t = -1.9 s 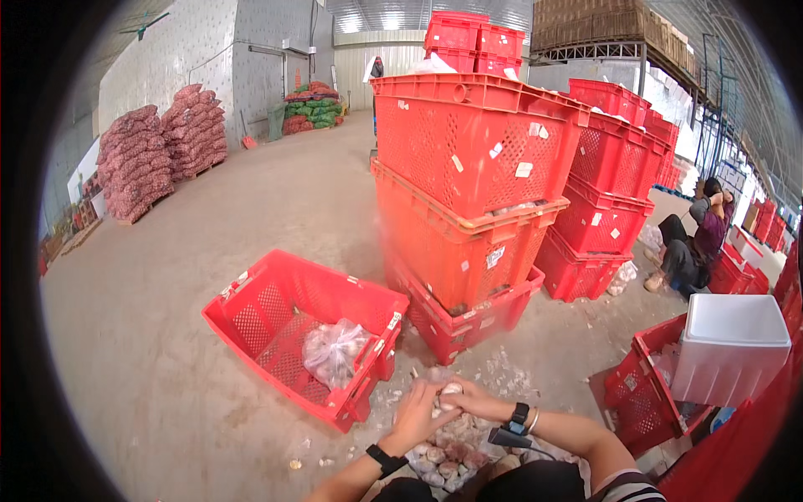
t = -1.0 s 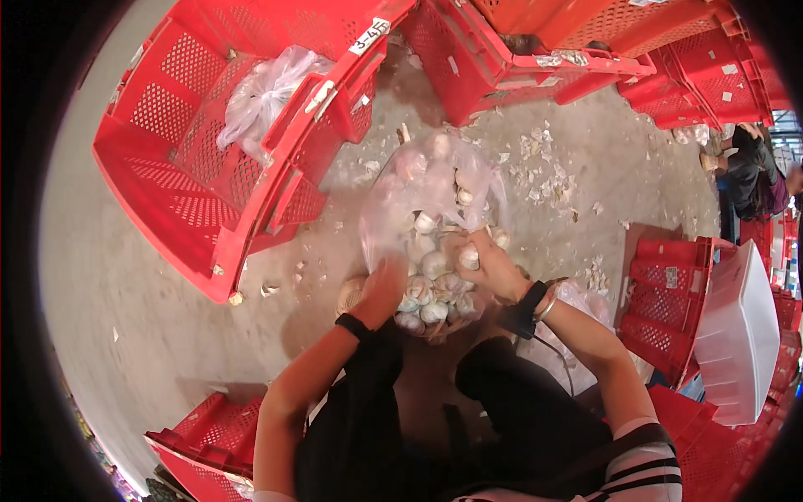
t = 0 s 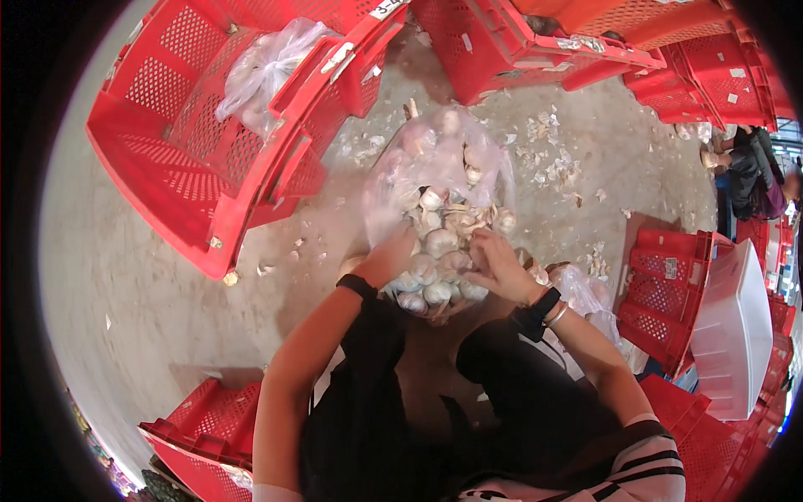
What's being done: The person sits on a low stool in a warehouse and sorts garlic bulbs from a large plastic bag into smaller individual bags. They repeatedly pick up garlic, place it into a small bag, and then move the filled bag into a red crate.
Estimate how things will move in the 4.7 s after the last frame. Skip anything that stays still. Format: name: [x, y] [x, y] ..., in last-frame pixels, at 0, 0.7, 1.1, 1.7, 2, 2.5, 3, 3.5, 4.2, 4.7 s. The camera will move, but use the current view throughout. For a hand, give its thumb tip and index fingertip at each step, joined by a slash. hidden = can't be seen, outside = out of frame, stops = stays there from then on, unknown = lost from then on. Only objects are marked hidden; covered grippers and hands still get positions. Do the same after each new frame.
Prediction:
purple-streaked garlic bulb: [432, 198] [434, 197] [470, 225] hidden hidden hidden hidden hidden hidden hidden
garlic bulb: hidden hidden hidden hidden hidden [392, 224] [398, 242] [419, 253] hidden hidden
left hand: [412, 256]/[415, 237] [414, 212]/[446, 227] [408, 216]/[429, 229] [406, 227]/[407, 215] [378, 216]/[379, 203] [401, 244]/[386, 204] [421, 250]/[428, 227] [416, 232]/[409, 222] [417, 213]/[418, 191] [414, 202]/[438, 220]
right hand: [470, 274]/[473, 243] [423, 200]/[434, 190] [478, 198]/[455, 212] [448, 247]/[445, 224] [423, 196]/[416, 180] [423, 203]/[418, 188] [461, 207]/[444, 219] [438, 246]/[436, 238] [443, 163]/[441, 145] [472, 190]/[457, 201]

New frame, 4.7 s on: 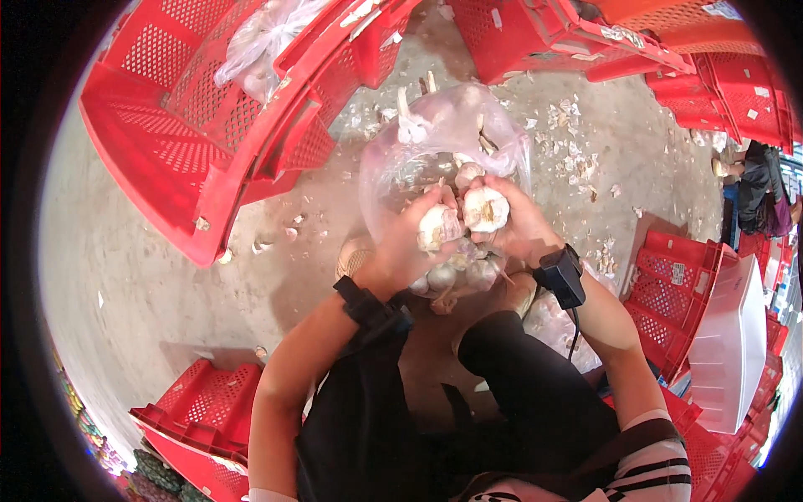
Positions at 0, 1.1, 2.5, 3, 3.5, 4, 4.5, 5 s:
garlic bulb: hidden hidden hidden hidden hidden [454, 235] [455, 276] [412, 222]
left hand: [427, 183]/[452, 205] [412, 164]/[415, 141] [449, 221]/[462, 187] [473, 266]/[462, 212] [452, 247]/[451, 200] [473, 201]/[487, 199] [491, 223]/[502, 205] [407, 170]/[439, 197]
right hand: [490, 175]/[473, 186] [441, 164]/[444, 131] [522, 186]/[507, 190] [519, 196]/[502, 198] [508, 213]/[484, 195] [577, 232]/[558, 233] [579, 260]/[557, 253] [471, 249]/[472, 198]

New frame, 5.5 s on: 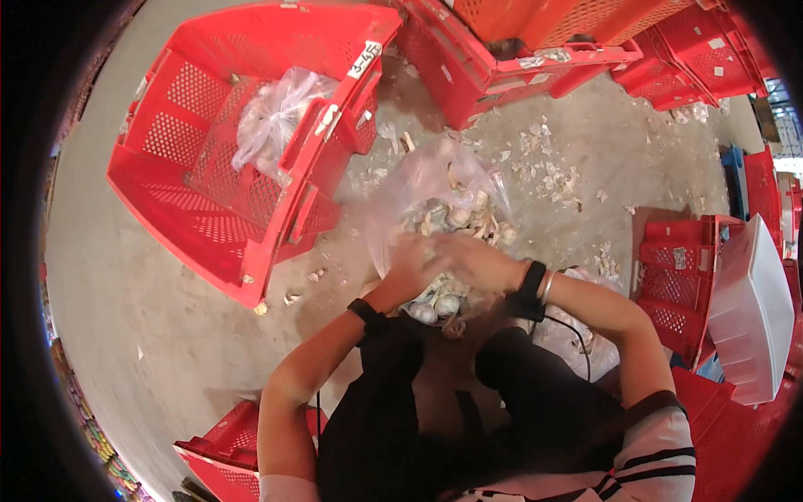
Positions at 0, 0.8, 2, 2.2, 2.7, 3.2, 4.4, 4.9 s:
yellowish garlic bulb: hidden hidden hidden hidden [498, 254] [494, 270] [536, 277] hidden
left hand: [442, 260]/[435, 245] [426, 214]/[424, 206] [440, 187]/[440, 183] [433, 185]/[431, 183] [428, 211]/[445, 228] [437, 226]/[449, 242] [440, 164]/[436, 158] [451, 205]/[444, 190]
right hand: [454, 265]/[439, 246] [438, 199]/[437, 180] [442, 184]/[442, 171] [440, 187]/[438, 169] [493, 220]/[474, 230] [487, 240]/[471, 252] [483, 187]/[484, 175] [510, 212]/[474, 228]

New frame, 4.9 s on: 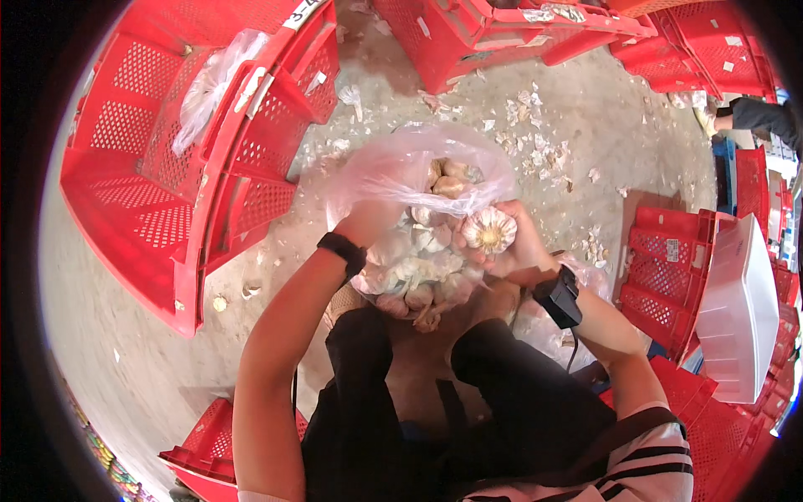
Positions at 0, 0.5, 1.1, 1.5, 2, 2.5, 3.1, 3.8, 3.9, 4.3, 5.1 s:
translucent plastic bag of garlic: [423, 223] [422, 222] [411, 228] [418, 218] [415, 224] [415, 224] [406, 231] [412, 232] [417, 225] [414, 230] [409, 223]
garlic bulb: [489, 231] [498, 246] hidden hidden hidden hidden hidden hidden hidden hidden hidden
left hand: [426, 184]/[418, 165] [432, 194]/[446, 184] [433, 211]/[433, 205] [380, 198]/[382, 185] [379, 169]/[378, 154] [405, 208]/[428, 226] [368, 190]/[366, 174] [331, 210]/[339, 176] [336, 213]/[345, 169] [338, 222]/[345, 186] [422, 321]/[427, 316]
right hand: [500, 198]/[455, 216] [488, 226]/[478, 227] [438, 174]/[433, 154] [412, 157]/[409, 141] [433, 188]/[426, 187] [492, 237]/[476, 247] [474, 219]/[467, 203] [483, 258]/[487, 224] [493, 258]/[499, 225] [491, 267]/[496, 245] [470, 295]/[466, 286]

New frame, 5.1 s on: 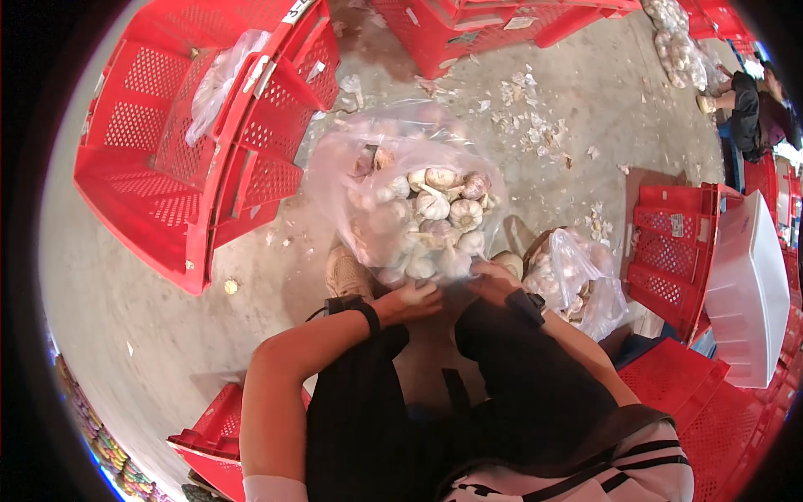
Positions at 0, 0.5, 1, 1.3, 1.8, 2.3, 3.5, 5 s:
translucent plastic bag of garlic: [412, 203] [422, 206] [427, 211] [445, 187] [473, 187] [447, 195] [374, 193] [389, 185]
left hand: [427, 299]/[431, 294] [423, 300]/[448, 292] [423, 206]/[416, 179] [383, 109]/[381, 69] [371, 283]/[357, 210] [400, 268]/[373, 171] [310, 243]/[299, 217] [321, 244]/[306, 210]
right hand: [472, 270]/[468, 262] [495, 267]/[489, 260] [524, 280]/[513, 259] [565, 286]/[565, 246] [622, 172]/[641, 120] [514, 191]/[531, 176] [472, 174]/[476, 164] [476, 220]/[479, 204]

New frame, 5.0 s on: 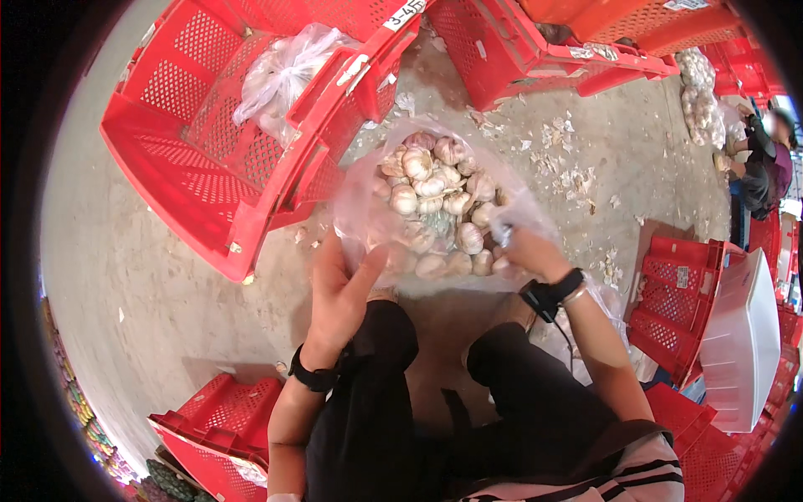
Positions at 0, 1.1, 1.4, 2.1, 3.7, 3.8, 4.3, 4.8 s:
translucent plastic bag of garlic: [437, 208] [491, 222] [564, 332] [468, 301] [468, 262] [475, 271] [456, 259] [469, 257]
left hand: [382, 253]/[369, 218] [379, 255]/[379, 235] [422, 330]/[389, 283] [489, 245]/[495, 253] [484, 246]/[487, 231] [502, 259]/[507, 243] [480, 263]/[499, 256] [440, 271]/[442, 262]
right hand: [505, 253]/[508, 238] [617, 239]/[611, 241] [669, 296]/[664, 282] [507, 262]/[499, 253] [499, 244]/[487, 231] [494, 246]/[484, 232] [468, 234]/[465, 226] [521, 226]/[514, 227]

